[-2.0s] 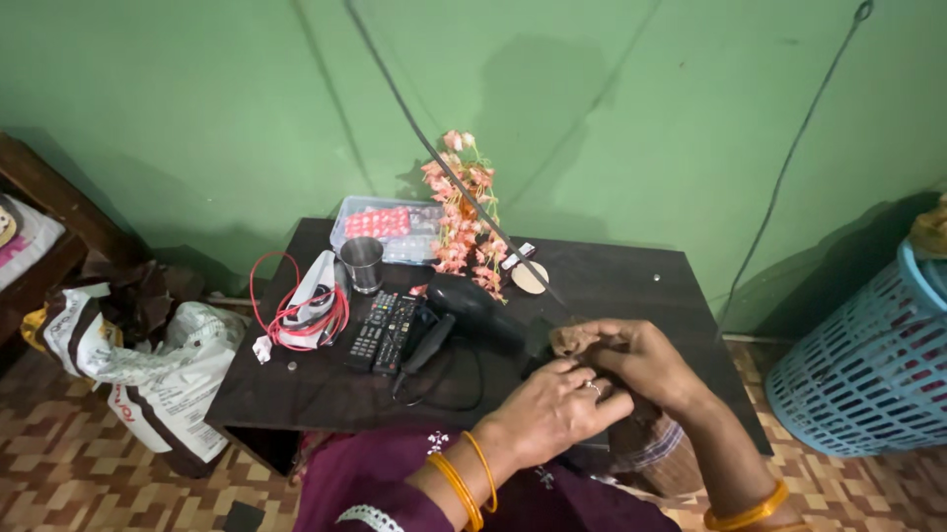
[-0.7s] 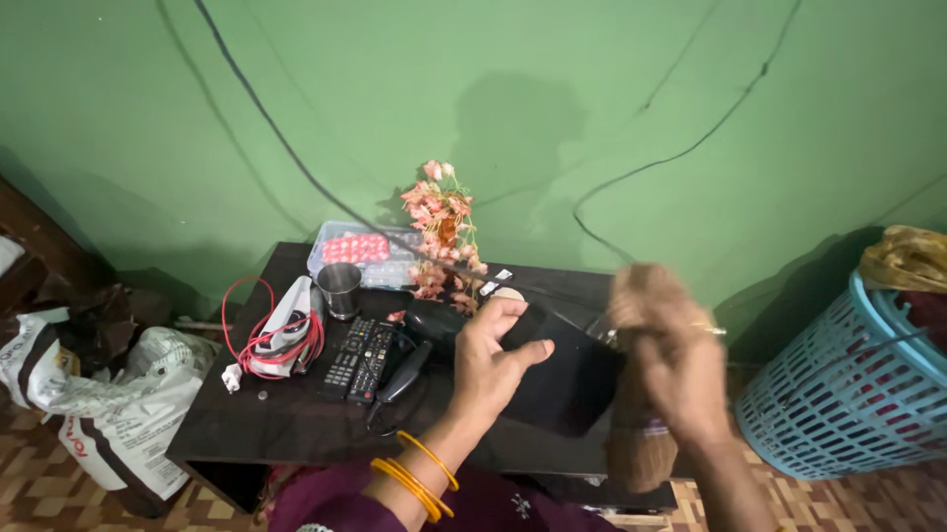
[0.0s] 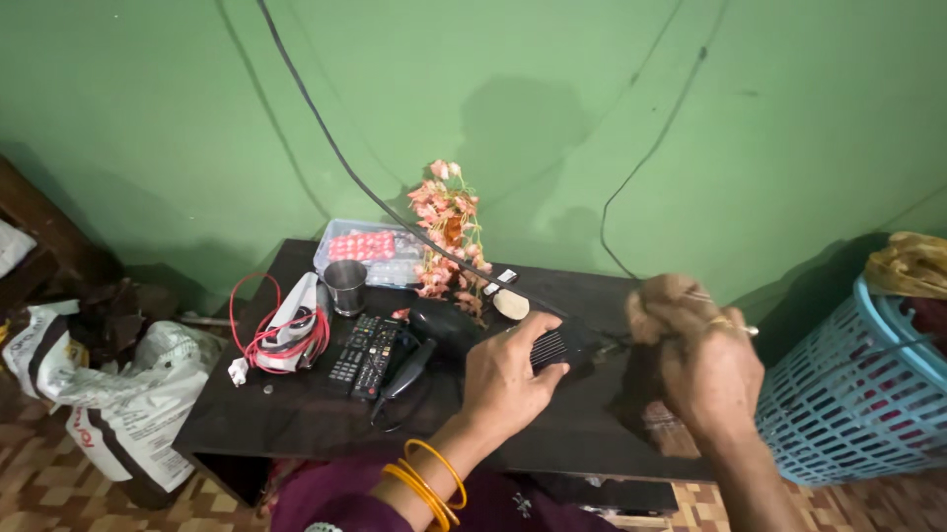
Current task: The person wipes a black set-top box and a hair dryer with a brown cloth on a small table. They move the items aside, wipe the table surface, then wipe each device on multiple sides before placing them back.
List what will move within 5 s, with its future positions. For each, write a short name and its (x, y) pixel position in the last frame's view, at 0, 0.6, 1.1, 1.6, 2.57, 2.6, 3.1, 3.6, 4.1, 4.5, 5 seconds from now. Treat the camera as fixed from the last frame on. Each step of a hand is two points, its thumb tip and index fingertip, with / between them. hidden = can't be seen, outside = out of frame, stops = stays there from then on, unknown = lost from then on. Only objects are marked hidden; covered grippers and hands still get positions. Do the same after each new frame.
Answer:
black set-top box: (570, 359) (556, 361) (536, 361) (563, 364) (538, 380) (537, 380) (542, 393) (528, 433) (487, 376) (476, 379) (508, 358)
brown checked cloth: (658, 355) (637, 353) (600, 317) (603, 405) (648, 344) (648, 348) (610, 369) (699, 194) (804, 318) (721, 374) (567, 316)
left hand: (568, 365)/(555, 325) (545, 340)/(520, 302) (522, 325)/(502, 298) (554, 375)/(552, 335) (507, 347)/(489, 320) (508, 348)/(491, 320) (536, 392)/(532, 352) (527, 435)/(533, 395) (475, 347)/(459, 319) (456, 338)/(437, 316) (494, 324)/(476, 303)
right hand: (676, 346)/(654, 307) (666, 334)/(666, 296) (624, 358)/(604, 321) (592, 341)/(577, 295) (689, 310)/(681, 304) (698, 307)/(689, 303) (610, 326)/(610, 297) (799, 128)/(805, 111) (875, 250)/(887, 230) (816, 314)/(817, 298) (575, 367)/(554, 320)

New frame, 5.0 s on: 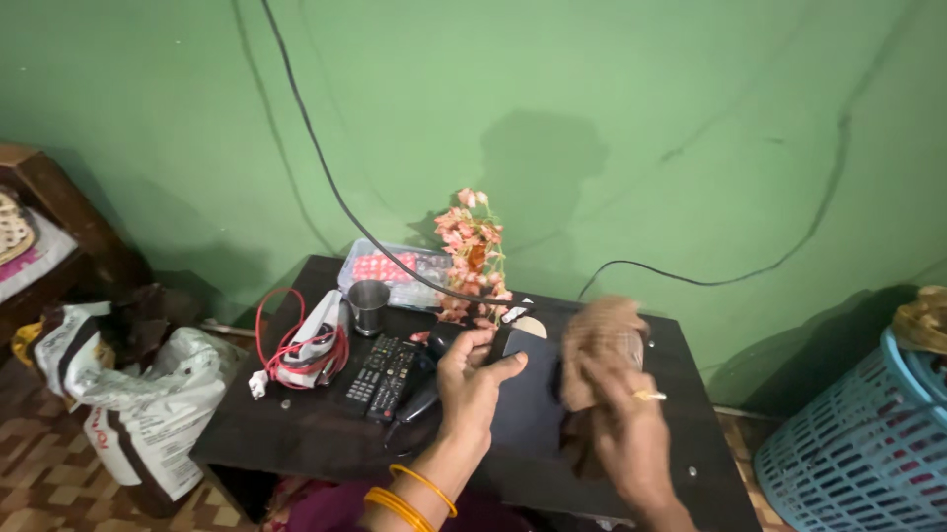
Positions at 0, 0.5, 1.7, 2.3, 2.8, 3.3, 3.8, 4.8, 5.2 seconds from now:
black set-top box: (533, 392) (558, 373) (607, 391) (614, 374) (608, 319) (644, 288) (649, 293) (671, 313) (670, 314)
brown checked cloth: (595, 355) (633, 387) (659, 467) (661, 443) (644, 418) (648, 356) (713, 333) (680, 356) (675, 360)
left hand: (521, 356)/(504, 333) (521, 337)/(506, 320) (563, 360)/(551, 334) (579, 363)/(567, 333) (580, 314)/(567, 291) (614, 286)/(604, 266) (619, 289)/(607, 268) (646, 304)/(631, 285) (646, 297)/(632, 277)
right hand: (600, 408)/(582, 358) (628, 389)/(648, 347) (658, 434)/(653, 426) (663, 410)/(670, 404) (654, 399)/(663, 377) (608, 362)/(610, 332) (695, 339)/(700, 323) (672, 377)/(678, 354) (668, 383)/(676, 360)

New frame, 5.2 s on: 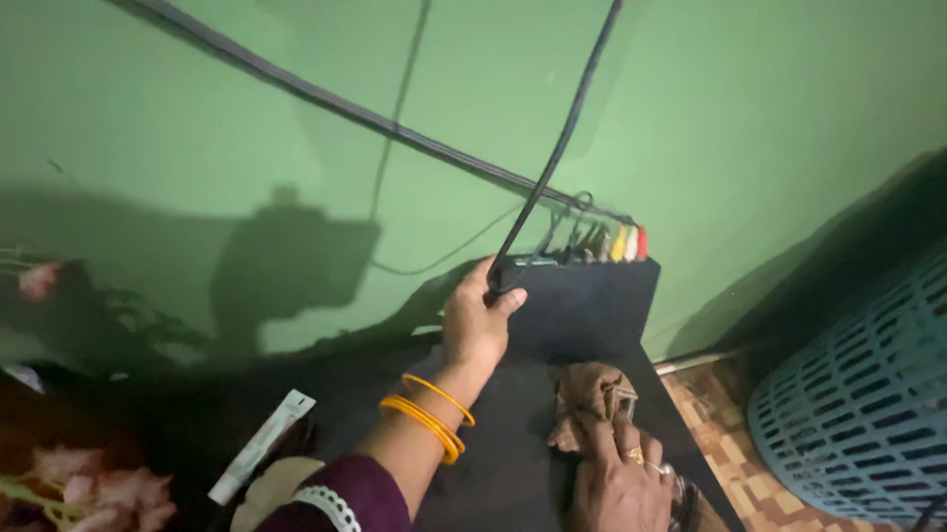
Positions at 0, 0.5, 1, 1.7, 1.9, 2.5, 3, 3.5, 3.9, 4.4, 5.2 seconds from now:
black set-top box: (577, 307) (576, 295) (555, 311) stops
brown checked cloth: (595, 406) (597, 405) (599, 397) (522, 429) (689, 490) (658, 490) outside (621, 468) (518, 520) outside outside
left hand: (523, 293)/(494, 257) (522, 296)/(492, 274) (523, 447)/(495, 374) (459, 470)/(447, 411) (461, 468)/(447, 408) (469, 471)/(450, 411) (474, 478)/(443, 412) (475, 477)/(444, 409) (491, 501)/(439, 406) (493, 499)/(440, 411) (491, 491)/(448, 414)
right hand: (588, 458)/(597, 406) (586, 462)/(597, 408) (584, 438)/(599, 393) (492, 476)/(497, 431) (646, 486)/(661, 454) (603, 487)/(626, 444) outside/(634, 513) (583, 464)/(599, 427) outside/(476, 513) outside outside/(627, 507)

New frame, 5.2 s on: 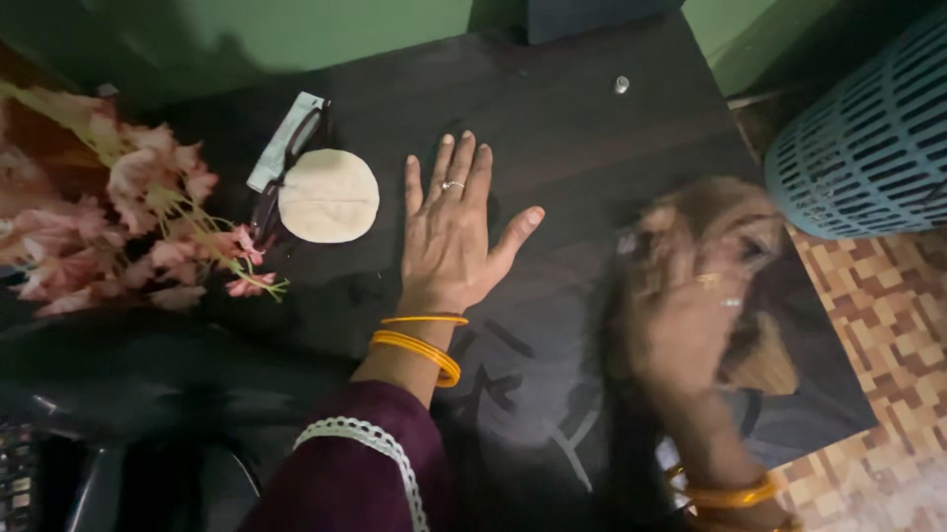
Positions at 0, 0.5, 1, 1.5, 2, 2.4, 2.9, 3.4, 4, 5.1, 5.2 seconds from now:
brown checked cloth: (718, 251) (571, 176) (766, 230) (499, 104) (616, 125) (709, 187) (761, 288) (612, 370) (549, 259) (527, 195) (587, 162)
left hand: (536, 212)/(479, 144) (538, 211)/(484, 141) (537, 208)/(480, 139) (518, 210)/(449, 132) (523, 207)/(457, 134) (524, 207)/(458, 139) (529, 282)/(490, 210) (513, 327)/(473, 254) (515, 336)/(460, 251) (521, 326)/(452, 245) (520, 327)/(452, 245)
right hand: (641, 266)/(685, 216) (532, 238)/(527, 172) (689, 218)/(745, 184) (463, 158)/(446, 98) (577, 179)/(581, 114) (642, 203)/(678, 155) (715, 323)/(741, 264) (552, 427)/(593, 349) (519, 316)/(502, 254) (502, 264)/(476, 216) (547, 240)/(532, 171)

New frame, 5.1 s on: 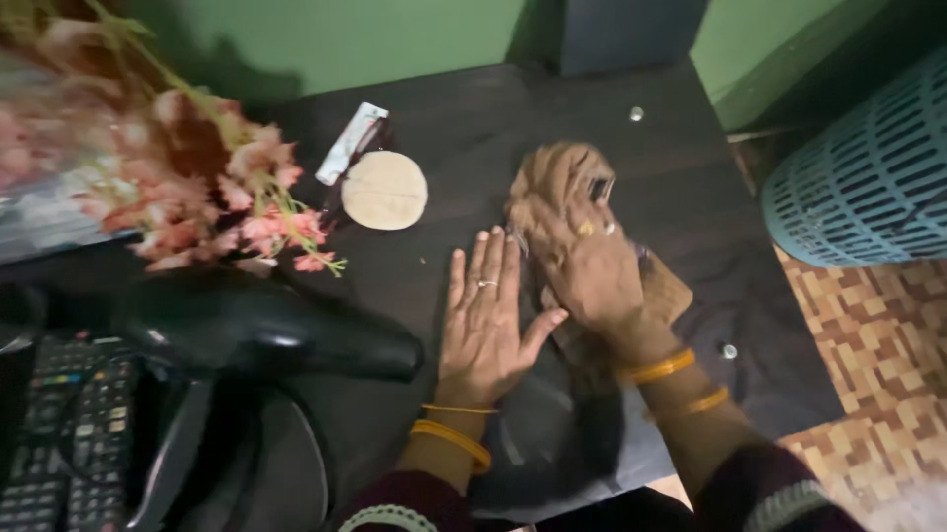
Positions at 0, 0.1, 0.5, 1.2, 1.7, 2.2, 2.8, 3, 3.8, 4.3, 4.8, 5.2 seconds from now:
brown checked cloth: (570, 199) (620, 176) (754, 330) (687, 412) (381, 343) (299, 376) (475, 453) outside outside hidden hidden hidden
black hair dryer: (237, 322) (237, 322) (237, 322) (237, 322) (235, 338) (240, 325) (388, 278) (401, 295) hidden hidden hidden hidden
left hand: (563, 310)/(505, 237) (562, 311)/(506, 237) (553, 311)/(499, 241) (380, 318)/(377, 268) (188, 408)/(39, 321) (216, 428)/(93, 342) (332, 461)/(190, 301) outside unknown
right hand: (541, 259)/(524, 214) (579, 242)/(571, 180) (722, 339)/(732, 296) (620, 428)/(666, 383) (373, 413)/(360, 326) (287, 404)/(305, 324) (414, 467)/(506, 236) outside/(587, 292) outside unknown

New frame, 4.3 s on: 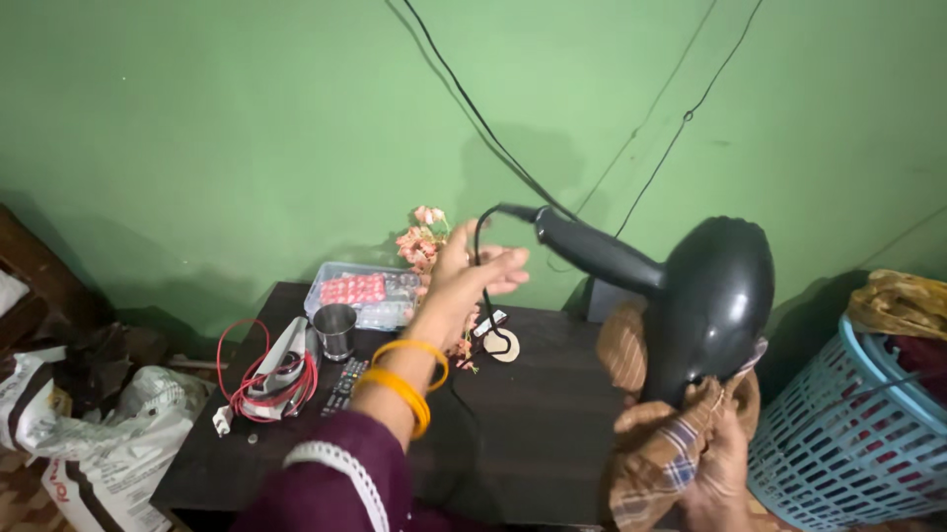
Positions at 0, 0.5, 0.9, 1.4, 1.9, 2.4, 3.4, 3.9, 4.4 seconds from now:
brown checked cloth: (673, 443) (582, 439) (622, 381) (651, 340) (651, 360) (601, 423) (622, 391) (621, 428) (647, 465)
black hair dryer: (707, 303) (573, 336) (565, 346) (561, 456) (577, 411) (553, 331) (653, 298) (624, 355) (651, 399)
left hand: (517, 256)/(493, 227) (544, 262)/(564, 279) (562, 303)/(513, 277) (629, 407)/(626, 371) (599, 345)/(604, 282) (527, 268)/(532, 270) (621, 291)/(606, 281) (614, 367)/(598, 357) (574, 394)/(558, 387)
right hand: (709, 401)/(677, 388) (571, 425)/(622, 352) (628, 384)/(638, 367) (667, 313)/(676, 308) (668, 342)/(659, 329) (598, 408)/(624, 378) (615, 364)/(634, 351) (618, 402)/(633, 387) (654, 439)/(648, 438)

